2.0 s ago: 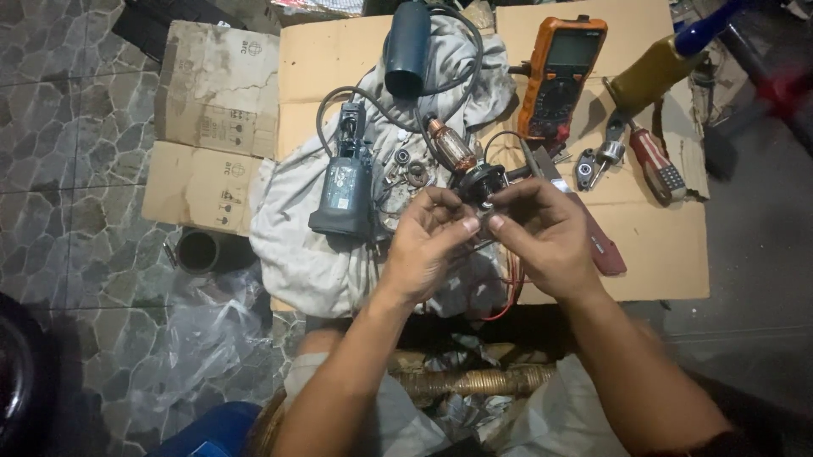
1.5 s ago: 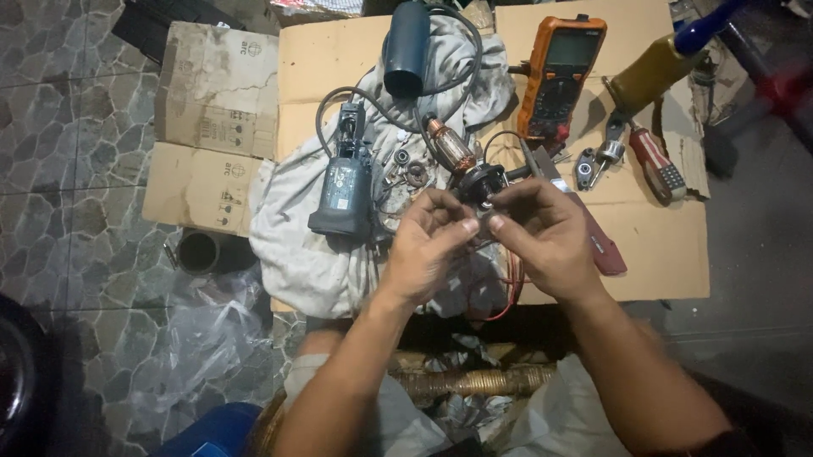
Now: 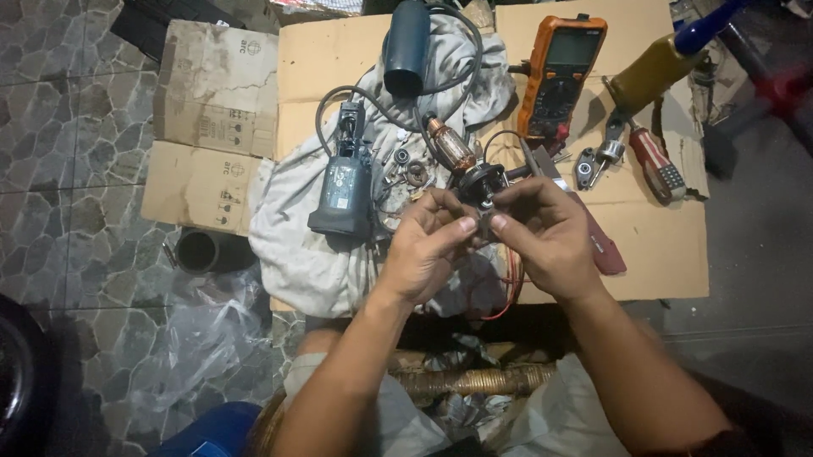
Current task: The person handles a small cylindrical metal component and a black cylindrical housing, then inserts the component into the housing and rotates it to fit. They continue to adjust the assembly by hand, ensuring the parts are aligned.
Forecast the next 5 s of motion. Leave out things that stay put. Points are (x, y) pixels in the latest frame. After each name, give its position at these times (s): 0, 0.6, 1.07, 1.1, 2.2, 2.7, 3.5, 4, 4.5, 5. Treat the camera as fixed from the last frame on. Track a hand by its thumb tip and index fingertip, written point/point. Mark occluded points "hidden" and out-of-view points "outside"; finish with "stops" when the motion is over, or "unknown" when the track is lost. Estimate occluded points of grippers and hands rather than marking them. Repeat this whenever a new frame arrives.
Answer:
left hand: (473, 223)/(457, 205) (469, 220)/(453, 204) (468, 220)/(467, 204) (468, 220)/(469, 204) (475, 224)/(475, 208) (470, 226)/(463, 206) (477, 229)/(457, 212) (461, 222)/(446, 206) (473, 227)/(460, 210) (473, 227)/(456, 205)

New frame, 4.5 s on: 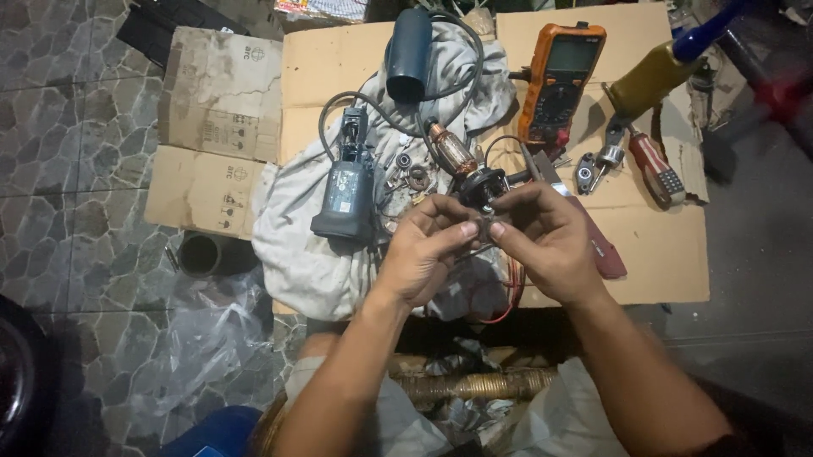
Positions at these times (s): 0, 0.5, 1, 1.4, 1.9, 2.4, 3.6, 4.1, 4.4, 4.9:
left hand: (473, 230)/(461, 213) (473, 229)/(456, 208) (473, 229)/(452, 208) (470, 228)/(449, 210) (470, 228)/(448, 210) (473, 229)/(451, 213) (471, 227)/(448, 214) stops

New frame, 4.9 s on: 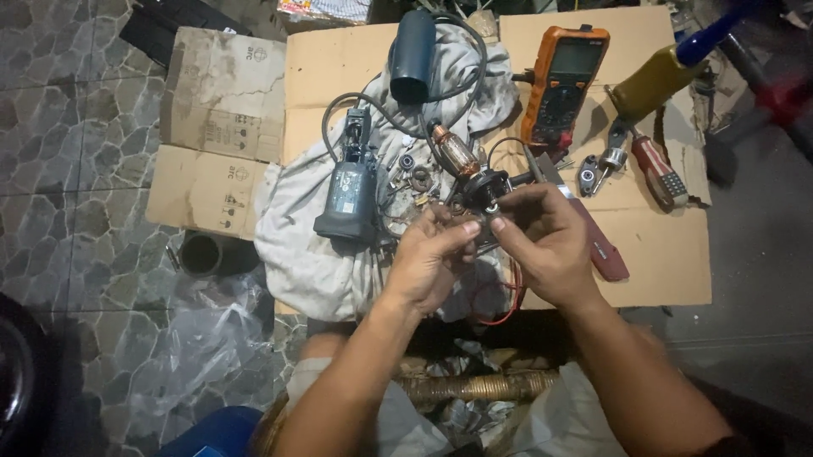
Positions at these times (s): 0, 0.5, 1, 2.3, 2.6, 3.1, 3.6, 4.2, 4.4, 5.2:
right hand: (498, 222)/(503, 204) (510, 215)/(519, 194) (504, 223)/(507, 202) (503, 225)/(503, 205) (505, 225)/(506, 203) (502, 228)/(503, 208) (514, 214)/(520, 193) (494, 231)/(497, 209) (499, 228)/(503, 206) (502, 231)/(506, 207)

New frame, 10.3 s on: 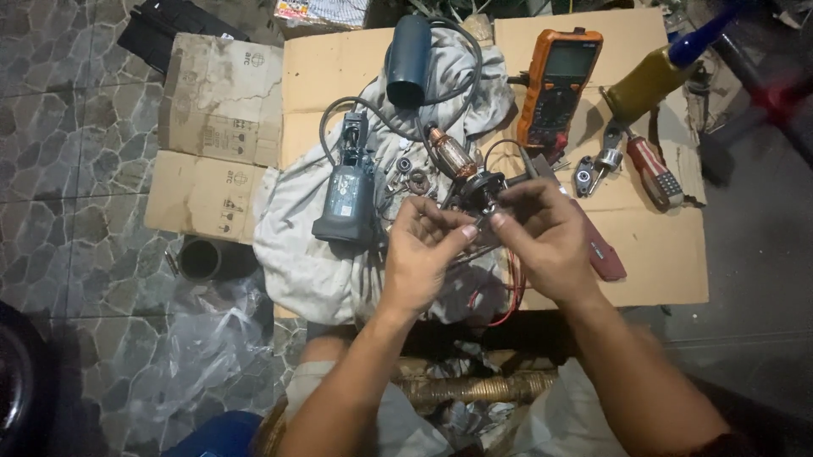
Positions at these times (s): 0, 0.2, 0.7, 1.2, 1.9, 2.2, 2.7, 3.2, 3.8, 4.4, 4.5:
right hand: (498, 223)/(503, 200) (495, 228)/(498, 206) (499, 218)/(504, 198) (500, 222)/(504, 202) (499, 224)/(502, 202) (493, 230)/(497, 210) (493, 227)/(498, 206) (511, 209)/(520, 190) (492, 233)/(486, 216) (493, 236)/(483, 222) (497, 234)/(491, 217)

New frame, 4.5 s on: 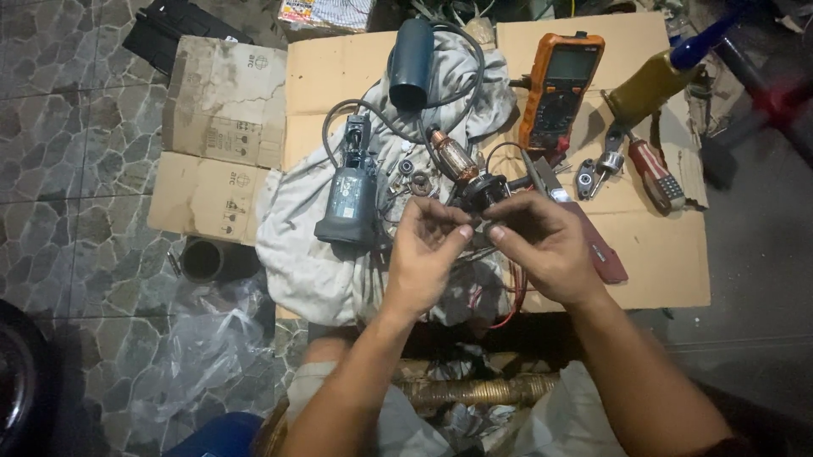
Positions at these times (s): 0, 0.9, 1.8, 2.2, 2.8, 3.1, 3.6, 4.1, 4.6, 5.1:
small metal component: (473, 225) (480, 229) (480, 229) (479, 228) (478, 228) (476, 227) (475, 228) (451, 213) (397, 190) hidden
left hand: (471, 230)/(446, 215) (478, 237)/(453, 217) (477, 238)/(453, 218) (477, 236)/(453, 218) (476, 237)/(452, 218) (472, 236)/(449, 215) (470, 236)/(446, 216) (451, 216)/(430, 203) (394, 194)/(383, 185) (413, 201)/(415, 191)
right hand: (498, 235)/(492, 218) (502, 226)/(501, 204) (502, 225)/(507, 200) (497, 232)/(499, 206) (498, 229)/(500, 206) (493, 234)/(495, 208) (506, 223)/(511, 199) (494, 229)/(499, 199) (514, 205)/(525, 187) (515, 211)/(525, 199)

